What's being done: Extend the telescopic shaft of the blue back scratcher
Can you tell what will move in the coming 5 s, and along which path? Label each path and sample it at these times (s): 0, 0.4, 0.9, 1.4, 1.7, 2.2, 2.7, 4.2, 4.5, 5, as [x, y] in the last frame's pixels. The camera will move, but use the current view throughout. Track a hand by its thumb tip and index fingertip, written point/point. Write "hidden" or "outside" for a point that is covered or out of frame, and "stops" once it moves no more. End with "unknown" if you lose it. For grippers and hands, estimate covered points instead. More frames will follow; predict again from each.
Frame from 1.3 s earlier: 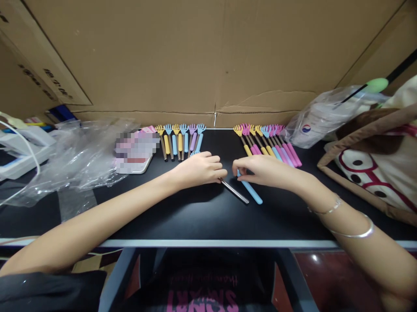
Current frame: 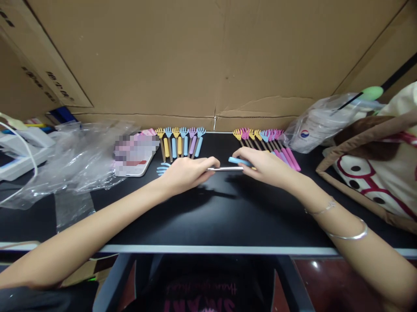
blue claw back scratcher with metal shaft: [210, 169] [208, 161] [206, 158] [208, 159] [208, 160] [208, 161] [209, 161] [211, 165] [212, 165] [212, 168]
light blue handle sleeve: [248, 163] [247, 159] [247, 161] [248, 162] [247, 163] [248, 164] [247, 164] [243, 167] [238, 167] [232, 170]
left hand: [211, 172]/[213, 167] [204, 163]/[208, 157] [204, 161]/[206, 156] [205, 162]/[208, 157] [203, 164]/[209, 158] [203, 163]/[210, 158] [204, 164]/[210, 157] [209, 167]/[212, 163] [208, 168]/[212, 160] [208, 170]/[212, 164]
right hand: [242, 165]/[235, 161] [238, 161]/[234, 157] [237, 163]/[234, 159] [237, 164]/[234, 159] [237, 166]/[232, 161] [239, 166]/[233, 162] [236, 167]/[231, 161] [232, 169]/[230, 163] [232, 169]/[228, 165] [229, 171]/[227, 174]

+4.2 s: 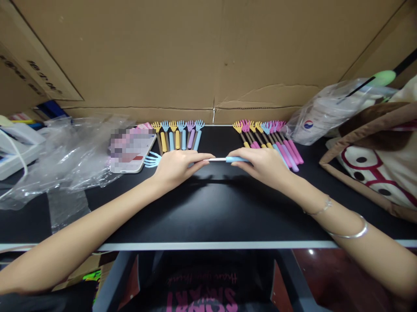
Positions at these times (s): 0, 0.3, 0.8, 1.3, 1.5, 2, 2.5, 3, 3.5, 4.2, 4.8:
blue claw back scratcher with metal shaft: [210, 159] [211, 159] [212, 163] [214, 167] [215, 169] [209, 160] [209, 157] [208, 158] [208, 158] [210, 161] [210, 162]
light blue handle sleeve: [244, 160] [240, 161] [233, 164] [238, 169] [238, 171] [249, 163] [254, 156] [253, 157] [249, 160] stops
left hand: [208, 162]/[212, 157] [207, 162]/[212, 154] [208, 165]/[212, 158] [211, 168]/[214, 163] [213, 170]/[217, 165] [208, 163]/[202, 159] [202, 159]/[197, 157] [198, 161]/[199, 157] [197, 160]/[200, 156] [200, 163]/[202, 158] [202, 166]/[205, 163]
right hand: [233, 163]/[231, 157] [233, 164]/[228, 159] [229, 165]/[228, 168] [226, 173]/[222, 171] [225, 174]/[223, 173] [237, 166]/[236, 168] [246, 160]/[247, 162] [247, 162]/[245, 157] [244, 163]/[241, 162] [242, 164]/[241, 166] [243, 162]/[242, 158]

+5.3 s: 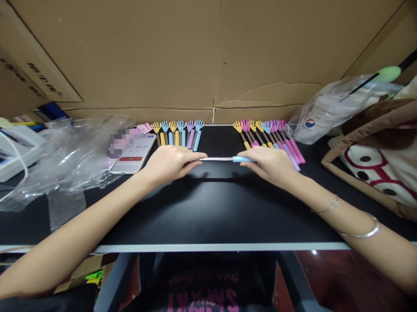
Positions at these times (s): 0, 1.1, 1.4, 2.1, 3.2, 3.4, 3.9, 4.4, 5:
blue claw back scratcher with metal shaft: [210, 159] [211, 163] [212, 165] [212, 161] [214, 167] [215, 170] [213, 167] [213, 166] [214, 171]
light blue handle sleeve: [249, 159] [248, 162] [248, 162] [248, 161] [250, 166] [251, 166] [249, 165] [247, 167] [246, 172]
left hand: [199, 161]/[203, 156] [203, 166]/[207, 161] [205, 169]/[210, 165] [203, 164]/[206, 159] [208, 170]/[208, 165] [210, 173]/[211, 174] [208, 171]/[209, 167] [206, 169]/[206, 163] [207, 174]/[207, 168]
right hand: [241, 163]/[239, 158] [241, 165]/[239, 161] [241, 164]/[240, 160] [240, 165]/[237, 160] [242, 169]/[243, 165] [243, 169]/[245, 164] [241, 168]/[242, 162] [238, 169]/[238, 172] [238, 174]/[241, 180]

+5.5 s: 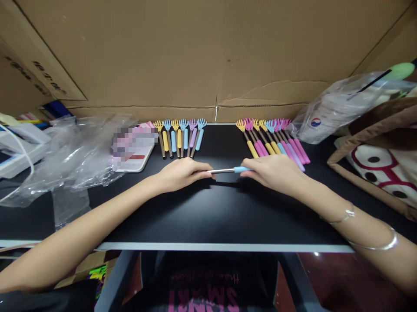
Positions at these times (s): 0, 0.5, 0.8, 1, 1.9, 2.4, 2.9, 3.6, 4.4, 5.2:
blue claw back scratcher with metal shaft: [216, 172] [216, 171] [212, 167] [212, 160] [210, 159] [211, 162] stops
light blue handle sleeve: [248, 169] [250, 168] [249, 166] [252, 161] [250, 161] [245, 168] [250, 165] [252, 161] [252, 161] [250, 168]
left hand: [212, 174]/[212, 178] [213, 177]/[214, 179] [204, 172]/[206, 170] [200, 164]/[196, 162] [196, 160]/[191, 159] [198, 161]/[191, 161] [199, 163]/[194, 162] [204, 166]/[204, 169] [202, 162]/[201, 160] [204, 164]/[201, 161]
right hand: [240, 173]/[249, 170] [241, 171]/[248, 166] [242, 169]/[242, 164] [246, 164]/[246, 160] [245, 164]/[245, 164] [243, 170]/[243, 178] [243, 167]/[244, 172] [247, 163]/[248, 159] [245, 165]/[246, 161] [241, 171]/[242, 175]

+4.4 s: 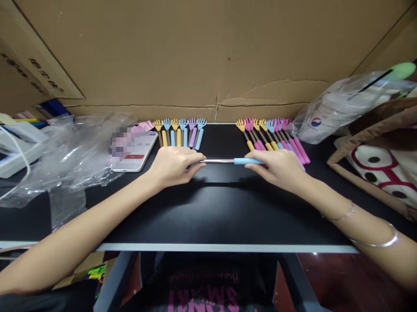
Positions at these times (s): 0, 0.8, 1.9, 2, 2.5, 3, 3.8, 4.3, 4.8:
blue claw back scratcher with metal shaft: [214, 161] [214, 164] [216, 166] [215, 166] [216, 169] [217, 165] [217, 170] stops
light blue handle sleeve: [253, 161] [251, 168] [250, 166] [250, 166] [250, 166] [250, 165] [247, 174] stops
left hand: [203, 162]/[201, 160] [205, 164]/[201, 161] [207, 169]/[209, 164] [207, 169]/[210, 165] [212, 173]/[213, 173] [207, 168]/[212, 163] [209, 169]/[212, 165] [210, 170]/[212, 167] [213, 172]/[215, 168]
right hand: [246, 165]/[247, 161] [241, 172]/[242, 175] [242, 170]/[244, 167] [242, 170]/[245, 166] [244, 170]/[246, 163] [242, 169]/[243, 164] [238, 176]/[236, 183] [237, 176]/[236, 182] [237, 174]/[240, 170]

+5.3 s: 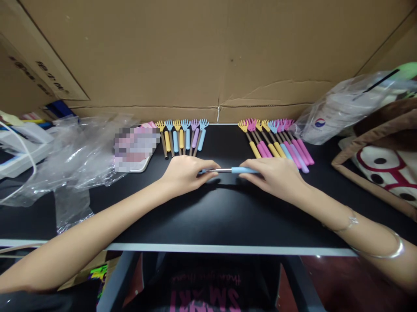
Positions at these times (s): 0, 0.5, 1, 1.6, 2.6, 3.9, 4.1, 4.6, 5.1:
blue claw back scratcher with metal shaft: [220, 171] [216, 163] [217, 165] [218, 168] [217, 164] [217, 163] [218, 163] [217, 164] [216, 158]
light blue handle sleeve: [250, 171] [246, 162] [247, 164] [247, 168] [245, 164] [246, 163] [246, 163] [246, 163] [250, 158]
left hand: [216, 173]/[217, 168] [209, 166]/[212, 163] [209, 166]/[211, 162] [212, 168]/[213, 164] [211, 167]/[212, 160] [212, 167]/[212, 162] [212, 167]/[212, 162] [211, 167]/[211, 162] [204, 161]/[203, 158]
right hand: [242, 174]/[243, 170] [249, 165]/[246, 163] [248, 167]/[245, 168] [247, 169]/[247, 175] [245, 166]/[245, 168] [246, 166]/[245, 163] [246, 165]/[246, 164] [246, 166]/[246, 165] [250, 161]/[249, 162]

